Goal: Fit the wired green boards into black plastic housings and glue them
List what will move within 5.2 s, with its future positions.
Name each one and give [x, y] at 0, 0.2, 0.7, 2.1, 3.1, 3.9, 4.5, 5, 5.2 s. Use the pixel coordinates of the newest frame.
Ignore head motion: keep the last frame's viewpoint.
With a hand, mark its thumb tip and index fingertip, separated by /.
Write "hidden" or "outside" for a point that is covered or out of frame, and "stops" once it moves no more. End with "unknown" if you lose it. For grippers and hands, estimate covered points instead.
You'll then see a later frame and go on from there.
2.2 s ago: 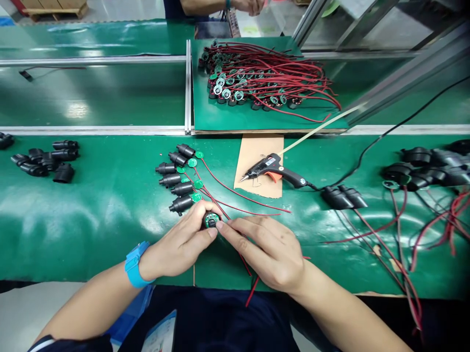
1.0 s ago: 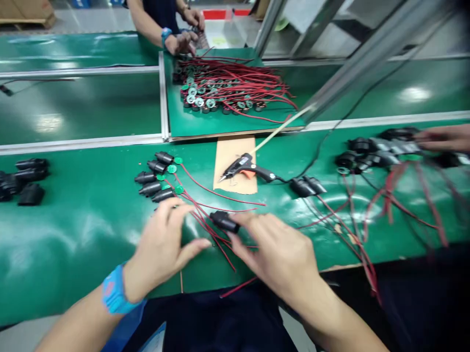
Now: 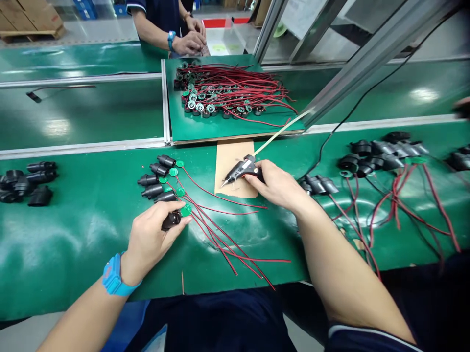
black housing with wired green board: [171, 220] [170, 219] [174, 221] [171, 222] [187, 217] [182, 215] [185, 216] stops
black hot glue gun: [245, 167] [258, 159] [237, 185] [278, 145] stops
left hand: [189, 219]/[183, 207] [190, 217]/[183, 208] [199, 221]/[191, 211] [196, 223]/[187, 212] [198, 224]/[201, 212] [191, 215]/[199, 203] [194, 219]/[203, 205] [196, 222]/[204, 201] [197, 223]/[201, 197]
right hand: [246, 176]/[252, 170] [243, 179]/[259, 168] [236, 191]/[237, 179] [229, 193]/[231, 177] [213, 228]/[201, 219] [210, 231]/[198, 219] [206, 222]/[207, 227] [204, 226]/[207, 234] [199, 228]/[197, 216]

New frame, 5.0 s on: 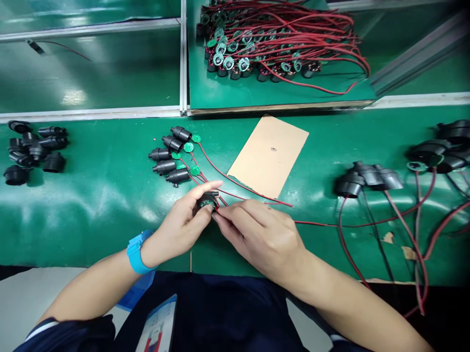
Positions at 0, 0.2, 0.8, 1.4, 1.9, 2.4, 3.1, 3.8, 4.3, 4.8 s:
black housing with wired green board: [208, 201] [208, 204] [219, 211] [371, 184] [411, 181] stops
black plastic housing: hidden hidden hidden hidden hidden hidden [172, 194] [180, 190] [153, 171] [194, 214]
green board with coil and red wires: hidden hidden hidden hidden hidden hidden hidden [262, 60] [233, 55] [244, 235]
left hand: [212, 206]/[222, 184] [213, 207]/[219, 178] [166, 170]/[190, 168] [191, 183]/[181, 164] [93, 169]/[75, 164] unknown
right hand: [221, 212]/[224, 220] [216, 214]/[214, 200] [220, 214]/[223, 208] [329, 187]/[352, 175] [255, 192]/[258, 182] [246, 182]/[248, 176] [270, 79]/[273, 66] [261, 58]/[260, 57] [237, 24]/[223, 37] [286, 250]/[253, 249]

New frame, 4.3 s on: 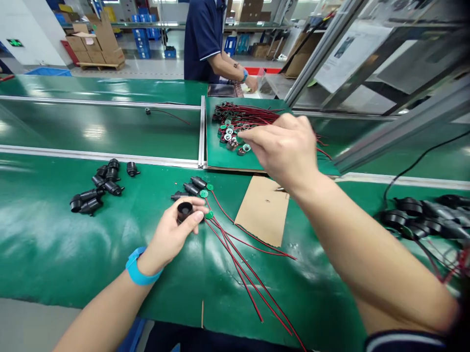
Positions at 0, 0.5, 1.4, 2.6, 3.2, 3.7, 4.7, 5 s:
black plastic housing: [185, 212] [219, 253] [220, 263] [227, 251] [235, 256] [233, 254] [215, 256] [212, 251]
green board with coil and red wires: [245, 148] [262, 273] [249, 248] [254, 250] [241, 246] [250, 245] [230, 248] [228, 244]
left hand: [204, 212]/[204, 205] [248, 285]/[240, 260] [235, 263]/[236, 242] [232, 259]/[236, 246] [241, 268]/[242, 247] [237, 262]/[242, 247] [231, 255]/[232, 245] [229, 251]/[231, 237]
right hand: [248, 137]/[239, 137] [293, 289]/[271, 282] [237, 260]/[235, 258] [242, 251]/[254, 262] [252, 250]/[245, 246] [246, 259]/[238, 238] [263, 236]/[257, 227] [302, 200]/[317, 192]

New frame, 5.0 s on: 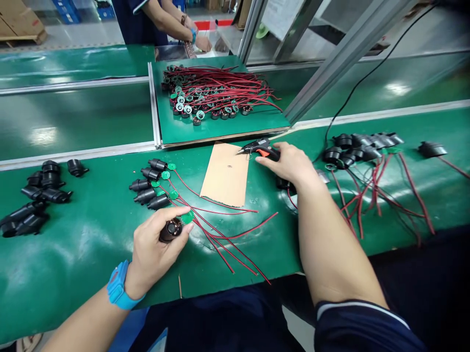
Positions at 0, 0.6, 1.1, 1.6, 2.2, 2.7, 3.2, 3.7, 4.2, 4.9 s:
black hot glue gun: [261, 148] [253, 157] [237, 178] [238, 180] [243, 158] [259, 148] stops
black plastic housing: [170, 230] [168, 223] [167, 223] [168, 224] [166, 225] [172, 221] [185, 218] [185, 214] [180, 215] [193, 222]
green board with coil and red wires: [187, 218] [188, 211] [189, 213] [189, 213] [185, 213] [192, 209] [196, 213] [194, 214] [189, 217] [198, 220]
left hand: [189, 224]/[187, 211] [189, 220]/[182, 209] [193, 223]/[184, 211] [193, 222]/[184, 212] [187, 222]/[179, 211] [197, 224]/[186, 197] [197, 228]/[197, 206] [199, 225]/[200, 203] [191, 219]/[196, 207] [201, 230]/[191, 198]
right hand: [259, 156]/[272, 145] [238, 172]/[251, 158] [231, 183]/[234, 174] [233, 182]/[232, 175] [240, 171]/[249, 156] [199, 216]/[199, 214] [210, 218]/[195, 219] [212, 225]/[201, 220] [205, 221]/[206, 218] [205, 238]/[193, 221]

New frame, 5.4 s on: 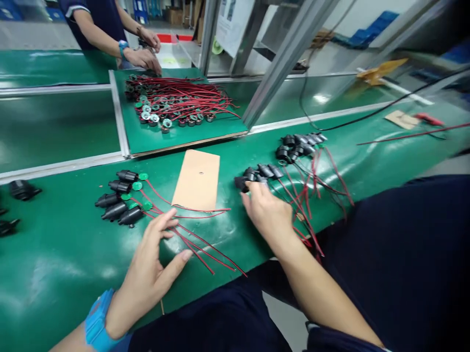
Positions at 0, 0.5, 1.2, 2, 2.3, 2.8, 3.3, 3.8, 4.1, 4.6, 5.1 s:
black plastic housing: hidden hidden [0, 224] [68, 202] [135, 222] [164, 228] [166, 230] [170, 231] [170, 232] stops
green board with coil and red wires: hidden hidden hidden [117, 130] [145, 163] [187, 213] [173, 225] [178, 219] stops
left hand: [187, 249]/[176, 211] [86, 202]/[88, 204] [34, 228]/[30, 216] [75, 207]/[64, 201] [144, 231]/[141, 208] [167, 237]/[170, 212] [175, 238]/[176, 218] [179, 242]/[176, 222] [178, 243]/[176, 222] [178, 239]/[180, 226] [171, 237]/[176, 226]

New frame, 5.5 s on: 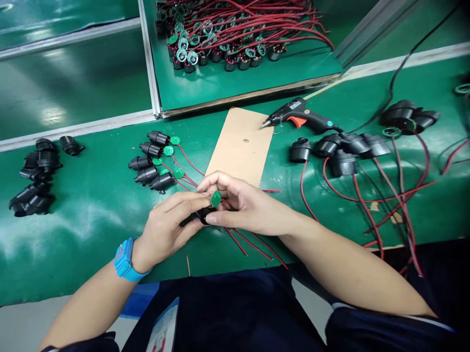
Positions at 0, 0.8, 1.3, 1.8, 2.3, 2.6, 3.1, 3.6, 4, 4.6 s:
black hot glue gun: [295, 110] [295, 110] [295, 111] [315, 87] [255, 155] [252, 158] [241, 157] [266, 120] [261, 125] [261, 125]
black plastic housing: [205, 214] [192, 204] [170, 207] [169, 204] [170, 205] [171, 205] [170, 207] [166, 209] [173, 211] [190, 203]
green board with coil and red wires: [216, 199] [202, 190] [189, 192] [189, 192] [190, 193] [190, 193] [192, 194] [189, 196] [195, 198] [201, 191]
left hand: [205, 217]/[212, 206] [199, 208]/[198, 194] [191, 201]/[184, 187] [192, 200]/[184, 189] [194, 202]/[183, 190] [194, 203]/[184, 190] [191, 201]/[182, 189] [191, 204]/[181, 192] [195, 207]/[187, 196] [201, 210]/[203, 190]
right hand: [204, 220]/[198, 194] [204, 208]/[196, 186] [293, 122]/[304, 118] [271, 126]/[301, 98] [247, 162]/[240, 146] [247, 162]/[239, 152] [247, 152]/[247, 142] [267, 136]/[274, 121] [247, 156]/[247, 135] [211, 196]/[206, 192]

